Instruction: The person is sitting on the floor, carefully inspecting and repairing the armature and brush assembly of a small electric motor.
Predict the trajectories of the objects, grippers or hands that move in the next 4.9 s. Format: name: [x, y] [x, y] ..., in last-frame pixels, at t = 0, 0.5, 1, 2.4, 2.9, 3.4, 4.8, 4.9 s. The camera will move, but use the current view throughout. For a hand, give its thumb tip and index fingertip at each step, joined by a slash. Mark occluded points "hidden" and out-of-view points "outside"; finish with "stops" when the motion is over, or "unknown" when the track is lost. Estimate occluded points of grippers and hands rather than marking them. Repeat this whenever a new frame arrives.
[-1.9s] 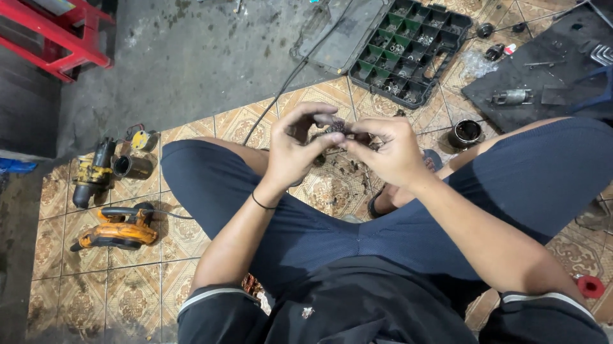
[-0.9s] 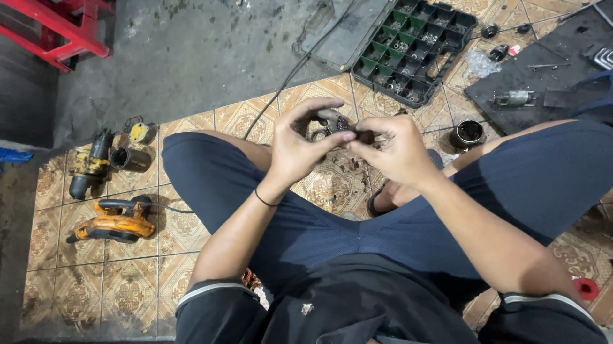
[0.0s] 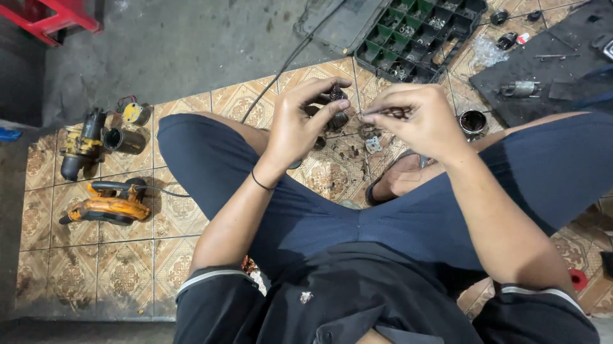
small motor armature with copper windings: [334, 95] [271, 76] [249, 65] [341, 100] [335, 101] [340, 99] [344, 116] [347, 115]
left hand: [349, 103]/[345, 82] [288, 81]/[281, 62] [269, 70]/[257, 51] [341, 103]/[345, 85] [355, 110]/[343, 87] [349, 103]/[349, 80] [346, 112]/[345, 77] [346, 109]/[350, 83]
right hand: [372, 118]/[368, 113] [530, 27]/[541, 13] unknown

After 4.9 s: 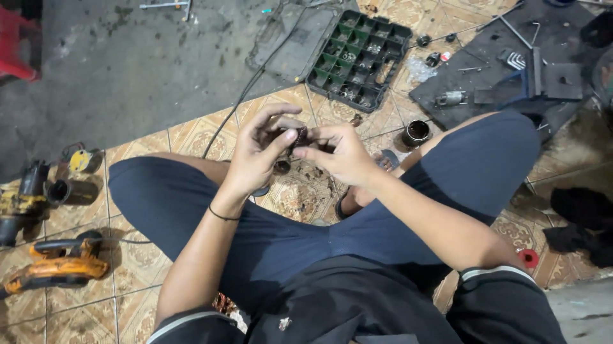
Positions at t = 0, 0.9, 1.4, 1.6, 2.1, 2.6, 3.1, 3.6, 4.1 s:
left hand: [297, 133]/[297, 109] [302, 142]/[293, 106] [309, 147]/[300, 108] [294, 138]/[297, 112] [298, 140]/[294, 109] [310, 142]/[288, 105] [298, 149]/[309, 133] [293, 136]/[297, 121] [295, 129]/[306, 119]
right hand: [295, 150]/[301, 148] [298, 155]/[299, 148] [301, 149]/[304, 144] [297, 153]/[300, 145] [298, 158]/[303, 158] [296, 155]/[298, 157] [297, 165]/[311, 170] [302, 155]/[300, 150] [298, 154]/[296, 152]

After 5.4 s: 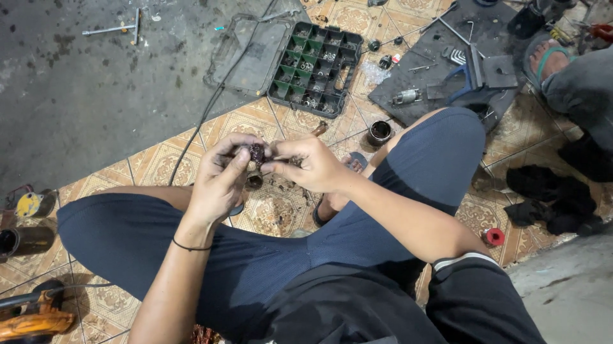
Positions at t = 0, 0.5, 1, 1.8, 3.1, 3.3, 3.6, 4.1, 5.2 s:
small motor armature with copper windings: [257, 153] [259, 152] [256, 149] [260, 145] [253, 145] [260, 152] [261, 148] [268, 150] [245, 144]
thin metal pick tool: hidden hidden hidden [256, 174] hidden hidden hidden hidden [268, 162]
left hand: [252, 149]/[263, 138] [261, 152]/[257, 136] [268, 155]/[258, 138] [260, 148]/[264, 131] [270, 153]/[254, 133] [261, 152]/[248, 122] [264, 158]/[254, 128] [262, 155]/[261, 136] [263, 147]/[252, 130]
right hand: [266, 167]/[267, 167] [266, 172]/[264, 162] [265, 162]/[263, 159] [266, 174]/[262, 170] [264, 157]/[262, 155] [269, 164]/[266, 161] [269, 167]/[267, 164] [274, 164]/[273, 159] [280, 166]/[274, 163]

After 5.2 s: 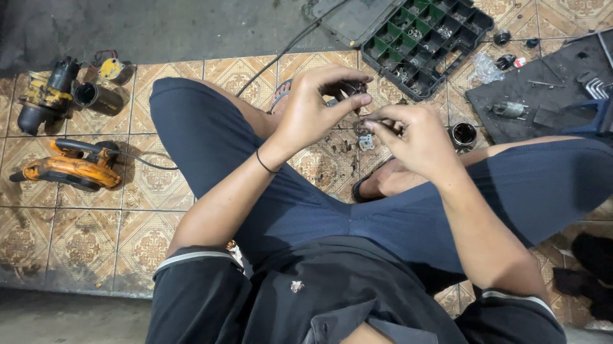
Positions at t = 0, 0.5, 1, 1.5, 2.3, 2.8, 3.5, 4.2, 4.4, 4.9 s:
small motor armature with copper windings: [354, 90] [371, 96] [367, 95] [367, 94] [368, 92] [362, 94] [363, 101] stops
left hand: [370, 100]/[368, 78] [364, 101]/[378, 75] [361, 90]/[375, 69] [372, 104]/[370, 84] [360, 93]/[367, 64] [378, 106]/[370, 81] [373, 102]/[372, 81] [361, 96]/[380, 68] [358, 91]/[374, 70] [366, 100]/[362, 70]
right hand: [373, 128]/[368, 122] [383, 111]/[382, 104] [376, 111]/[370, 101] [374, 115]/[369, 108] [373, 108]/[369, 106] [371, 103]/[365, 104] [371, 110]/[363, 109] [370, 111]/[369, 105] [368, 109]/[362, 110] [370, 108]/[365, 109]

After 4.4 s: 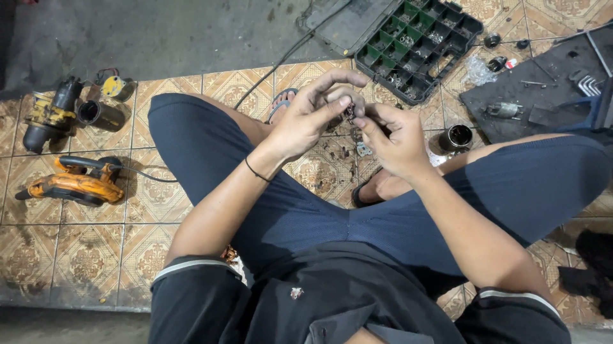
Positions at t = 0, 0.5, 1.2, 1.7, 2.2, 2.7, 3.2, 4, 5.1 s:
small motor armature with copper windings: [349, 112] [352, 110] [357, 115] [358, 108] [356, 112] [350, 112] [355, 122] [357, 112] [363, 113]
left hand: [348, 99]/[362, 77] [356, 106]/[351, 77] [357, 109]/[358, 80] [358, 108]/[356, 81] [358, 112]/[359, 87] [360, 114]/[348, 103] [354, 124]/[353, 112] [356, 112]/[364, 97] [363, 121]/[367, 102]
right hand: [359, 115]/[353, 116] [361, 114]/[356, 115] [364, 123]/[362, 123] [367, 115]/[363, 117] [361, 123]/[359, 118] [351, 125]/[356, 125] [357, 137]/[363, 137] [358, 130]/[361, 133] [362, 134]/[375, 137]

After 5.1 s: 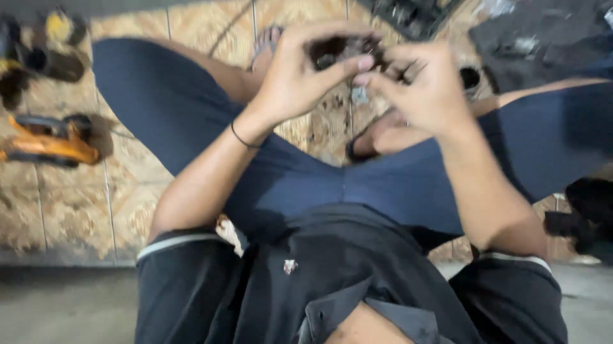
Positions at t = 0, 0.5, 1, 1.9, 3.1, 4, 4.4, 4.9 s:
small motor armature with copper windings: [369, 53] [378, 59] [384, 47] [370, 26] [367, 37] [364, 32] [365, 34] [356, 40]
thin metal pick tool: hidden hidden [364, 79] [359, 72] [344, 102] [360, 89] [360, 66] [340, 87]
left hand: [368, 64]/[375, 37] [365, 69]/[368, 57] [366, 49]/[356, 48] [359, 40]/[354, 19] [357, 54]/[358, 42] [352, 45]/[352, 37] [363, 46]/[351, 34] [351, 50]/[347, 41]
right hand: [365, 81]/[380, 85] [373, 84]/[380, 75] [380, 78]/[380, 63] [369, 79]/[364, 68] [357, 107]/[344, 101] [362, 105]/[368, 122] [374, 73]/[370, 84] [355, 95]/[348, 100]

